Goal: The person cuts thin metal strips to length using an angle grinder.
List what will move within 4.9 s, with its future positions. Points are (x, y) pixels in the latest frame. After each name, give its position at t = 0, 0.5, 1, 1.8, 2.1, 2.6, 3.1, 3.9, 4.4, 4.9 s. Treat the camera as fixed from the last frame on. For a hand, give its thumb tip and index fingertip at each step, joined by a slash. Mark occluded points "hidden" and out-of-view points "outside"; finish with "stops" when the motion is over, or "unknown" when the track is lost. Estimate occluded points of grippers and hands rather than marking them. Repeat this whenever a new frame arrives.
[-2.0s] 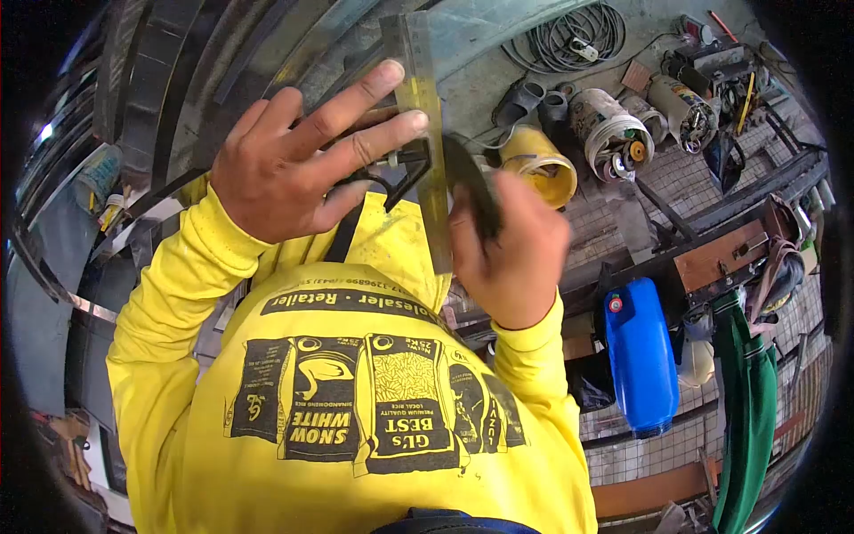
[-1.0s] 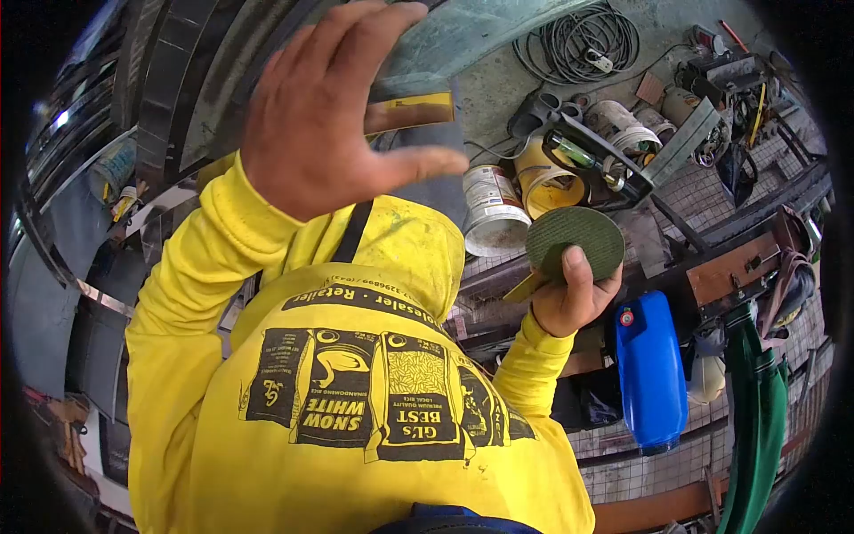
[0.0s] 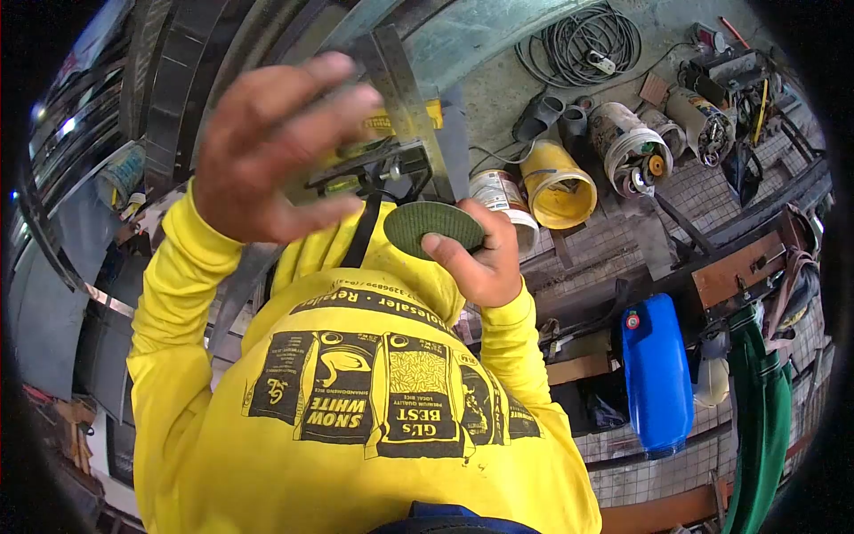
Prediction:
combination square with steel ruler: (420, 150) (416, 149) (420, 149) (424, 145) (422, 143) (423, 145) (423, 148) (423, 155) (428, 162) (609, 192)
dark green cutting disc: (434, 230) (422, 228) (427, 228) (488, 152) (484, 154) (478, 152) (476, 127) (477, 146) (504, 230) (555, 241)
long shiny metal strip: (380, 123) (313, 120) (314, 118) (314, 118) (312, 116) hidden hidden hidden hidden (383, 141)
left hand: (347, 173)/(354, 85) (340, 169)/(404, 122) (342, 173)/(411, 120) (342, 173)/(412, 122) (345, 172)/(411, 119) (339, 169)/(411, 120) (346, 171)/(411, 120) (351, 169)/(413, 118) (346, 167)/(419, 117) (452, 161)/(437, 16)
right hand: (432, 241)/(443, 241) (419, 237)/(429, 237) (424, 240)/(434, 237) (468, 161)/(483, 131) (463, 165)/(475, 135) (461, 160)/(467, 131) (455, 140)/(464, 110) (458, 152)/(464, 131) (477, 231)/(483, 204) (556, 249)/(566, 213)

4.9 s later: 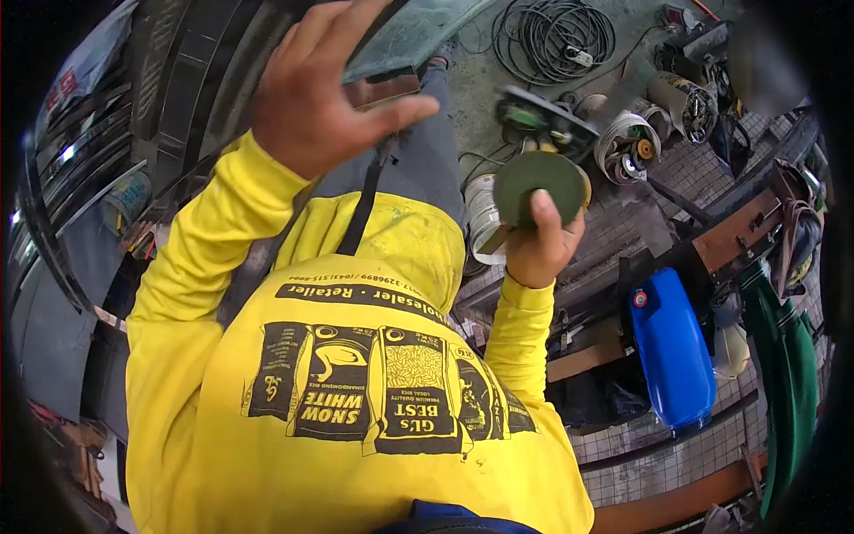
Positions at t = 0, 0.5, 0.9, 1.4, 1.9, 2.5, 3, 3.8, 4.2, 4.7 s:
combination square with steel ruler: (580, 136) (556, 133) (401, 122) (401, 121) (401, 103) (401, 102) (404, 102) (404, 94) stops
dark green cutting disc: (539, 191) (519, 195) (425, 183) (414, 187) (409, 173) (413, 164) (414, 166) (483, 85) (445, 74) (439, 70)
long shiny metal strip: (367, 93) (323, 103) (314, 93) (315, 84) (315, 83) (315, 86) (315, 86) hidden hidden hidden
left hand: (426, 107)/outside (344, 115)/(319, 69) (315, 92)/(302, 47) (344, 147)/(376, 66) (334, 130)/(372, 76) (344, 123)/(379, 77) stops
right hand: (540, 196)/(545, 165) (521, 201)/(521, 175) (422, 192)/(419, 183) (409, 192)/(407, 186) (406, 182)/(403, 176) (410, 169)/(411, 164) (410, 172)/(414, 169) (467, 95)/(486, 81) (433, 87)/(440, 52) (432, 85)/(432, 44)

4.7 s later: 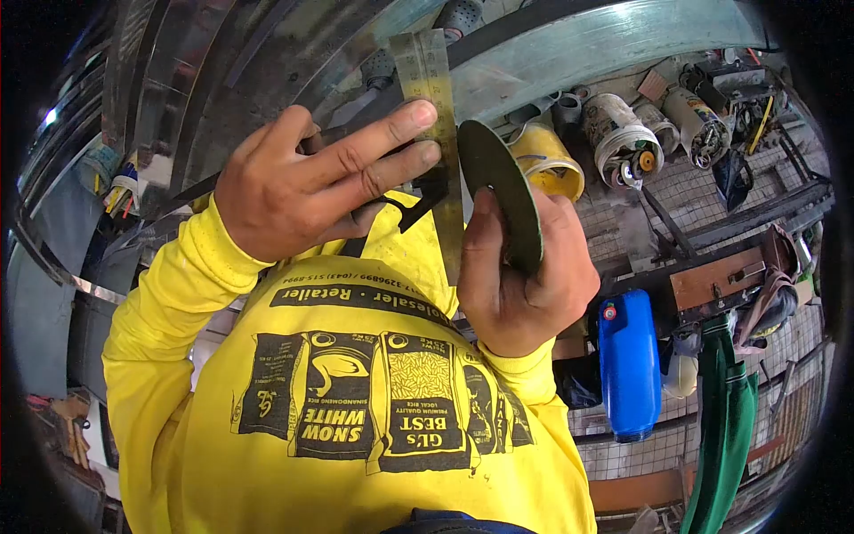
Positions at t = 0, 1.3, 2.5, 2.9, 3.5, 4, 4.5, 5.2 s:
combination square with steel ruler: (442, 176) (434, 160) (400, 148) (425, 145) (621, 250) (597, 245) (617, 248) hidden
dark green cutting disc: (500, 196) (503, 167) (490, 202) (452, 270) (570, 294) (547, 298) (550, 360) hidden
long shiny metal strip: hidden hidden hidden hidden (334, 84) (334, 78) (345, 110) (403, 109)
left hand: (366, 191)/(422, 152) (359, 199)/(417, 154) (366, 213)/(432, 164) (368, 203)/(444, 168) (320, 186)/(293, 137) (322, 183)/(293, 137) (333, 208)/(283, 161) (392, 174)/(337, 117)
right hand: (485, 200)/(504, 166) (468, 188)/(499, 155) (474, 223)/(498, 210) (457, 277)/(465, 253) (570, 302)/(580, 278) (548, 307)/(555, 284) (555, 371)/(568, 344) unknown

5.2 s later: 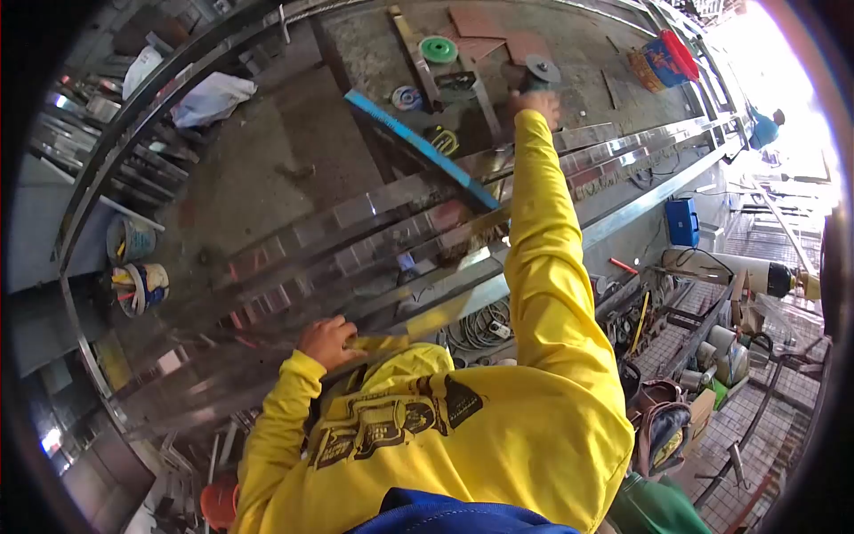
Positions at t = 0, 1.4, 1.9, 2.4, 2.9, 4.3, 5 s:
long shiny metal strip: (367, 344) (336, 325) (336, 325) (359, 352) stops
green angle grinder: (536, 85) (423, 474) (446, 447) (427, 436) (421, 428) stops
left hand: (363, 357)/(351, 335) (392, 500)/(412, 483) (390, 435)/(392, 399) (363, 371)/(360, 332) (358, 370)/(350, 337) stops
right hand: (515, 94)/(550, 96) (435, 497)/(431, 461) (485, 453)/(455, 426) (438, 437)/(446, 409) (417, 425)/(438, 398) stops

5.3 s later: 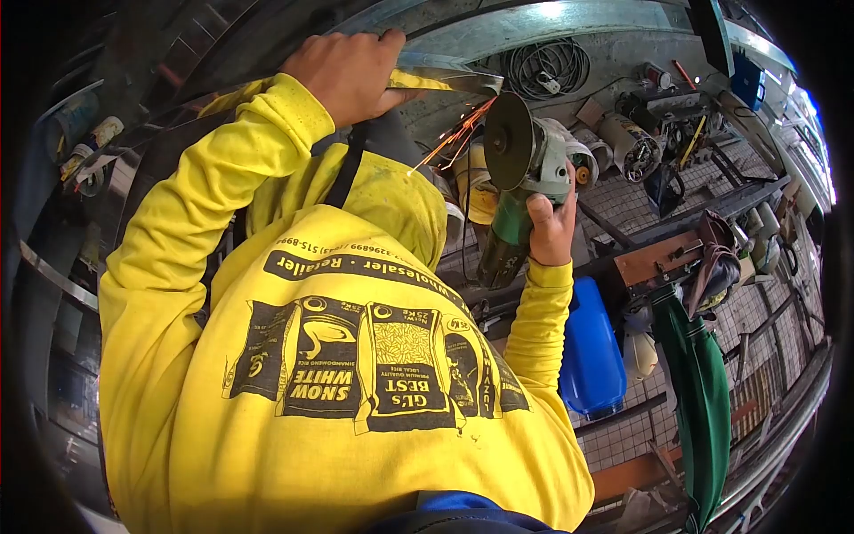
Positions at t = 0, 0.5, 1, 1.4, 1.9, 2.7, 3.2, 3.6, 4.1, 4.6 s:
right hand: (528, 194)/(553, 148) (531, 193)/(554, 150) (526, 196)/(553, 154) (524, 194)/(550, 153) (529, 191)/(554, 151) (531, 184)/(558, 146) (533, 185)/(559, 146) (533, 185)/(560, 142) (539, 181)/(558, 144) (540, 179)/(559, 140)

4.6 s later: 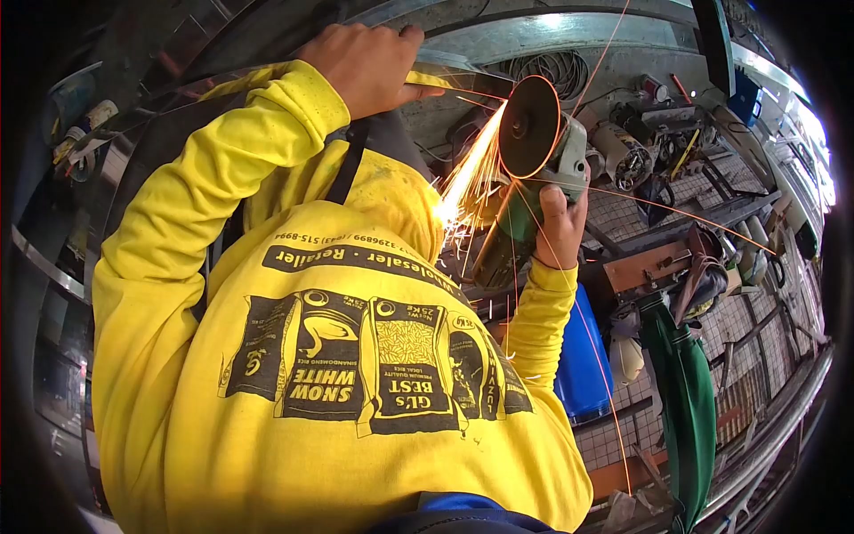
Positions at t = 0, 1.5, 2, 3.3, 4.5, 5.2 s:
left hand: (435, 90)/(398, 42) (436, 91)/(398, 44) (436, 91)/(397, 44) (439, 90)/(412, 30) (417, 90)/(424, 28) (418, 90)/(420, 31)
right hand: (548, 185)/(564, 148) (551, 180)/(568, 145) (546, 180)/(568, 146) (571, 187)/(568, 143) (526, 197)/(550, 152) (526, 194)/(552, 150)

